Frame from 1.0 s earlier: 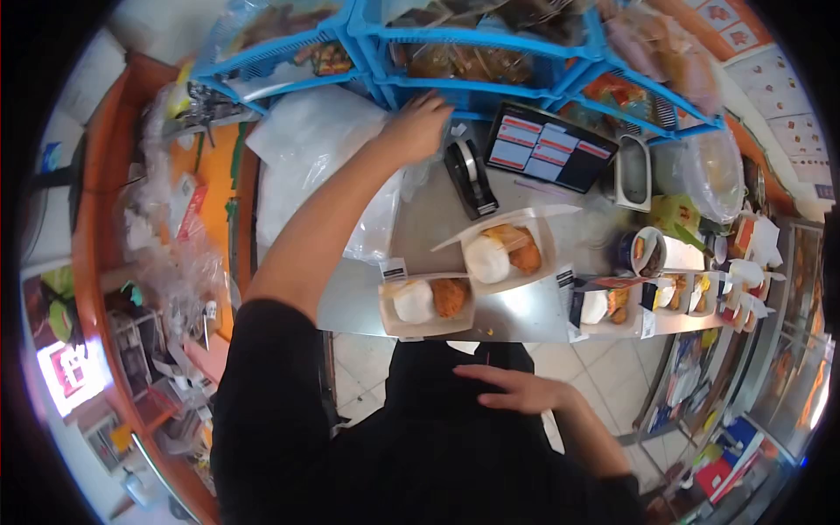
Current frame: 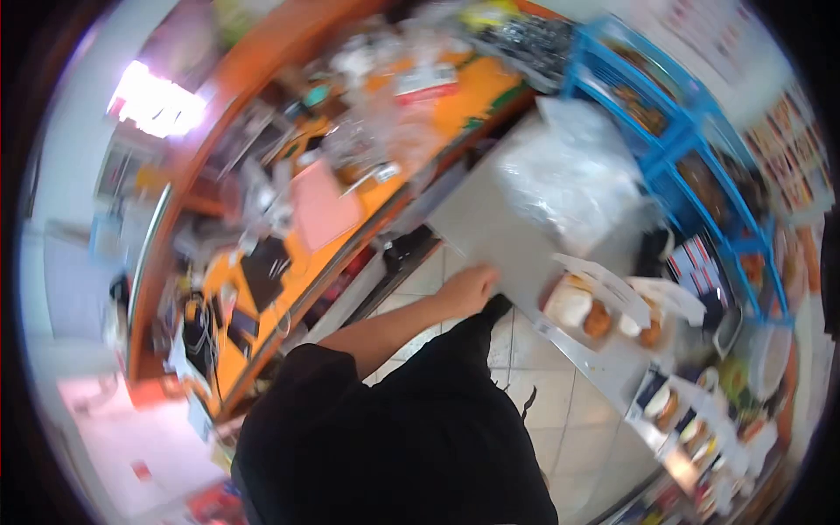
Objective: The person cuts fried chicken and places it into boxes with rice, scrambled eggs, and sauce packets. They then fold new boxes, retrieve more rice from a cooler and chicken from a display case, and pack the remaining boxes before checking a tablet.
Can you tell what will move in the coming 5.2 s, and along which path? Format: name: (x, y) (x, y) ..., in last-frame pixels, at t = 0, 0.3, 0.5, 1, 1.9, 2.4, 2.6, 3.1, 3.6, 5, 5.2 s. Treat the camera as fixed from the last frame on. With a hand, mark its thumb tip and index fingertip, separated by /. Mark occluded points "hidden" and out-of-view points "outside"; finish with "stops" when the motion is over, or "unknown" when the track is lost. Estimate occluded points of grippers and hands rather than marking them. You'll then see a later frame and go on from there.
crumpled clear plastic bag: (381, 134) (381, 134) (381, 134) (377, 130) (453, 26) stops
small clear zip pouch: hidden hidden hidden hidden hidden (423, 105) (386, 96) (329, 218) (384, 262) (511, 353) (505, 355)
left hand: (488, 286)/(493, 279) (372, 348)/(371, 350) (315, 276)/(319, 275) (298, 195)/(304, 191) (424, 117)/(426, 110) (417, 117)/(413, 115) (381, 114)/(381, 114) (322, 218)/(327, 221) (384, 270)/(379, 275) (501, 360)/(501, 361) (492, 362)/(493, 363)
right hand: (514, 462)/(530, 442) (522, 386)/(534, 364) (440, 338)/(449, 316) (330, 155)/(336, 118) (449, 40)/(449, 30) (422, 129)/(434, 118) (376, 113)/(392, 99) (333, 225)/(338, 222) (632, 329)/(646, 323) (720, 300)/(733, 278) (718, 304)/(732, 281)

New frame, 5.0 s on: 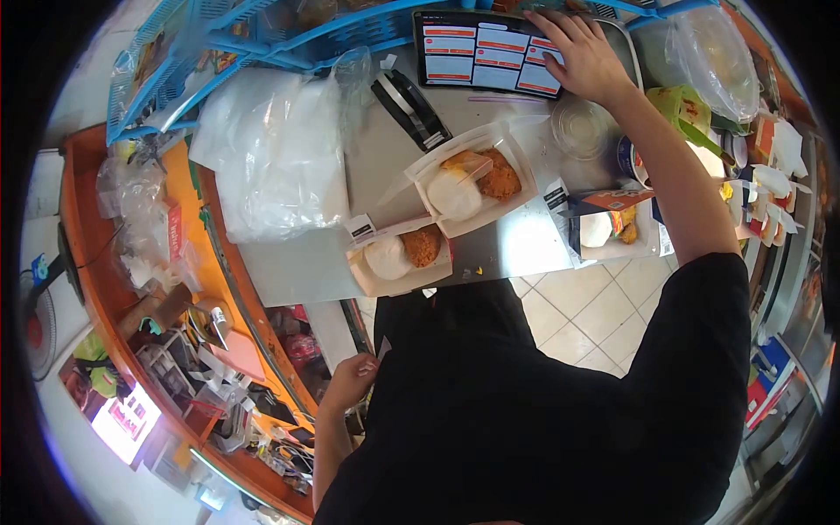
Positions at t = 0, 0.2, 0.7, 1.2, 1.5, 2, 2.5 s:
small clear zip pouch: (381, 350) (383, 351) (385, 354) (342, 364) (293, 350) (239, 374) (234, 382)
left hand: (376, 367)/(379, 365) (377, 370)/(379, 368) (381, 372)/(382, 370) (346, 357)/(348, 355) (303, 349)/(304, 347) (246, 371)/(248, 368) (236, 385)/(241, 383)
right hand: (547, 56)/(531, 12) (551, 61)/(536, 14) (553, 62)/(536, 14) (550, 96)/(544, 69) (299, 372)/(311, 357) (236, 379)/(245, 373) (237, 390)/(247, 381)

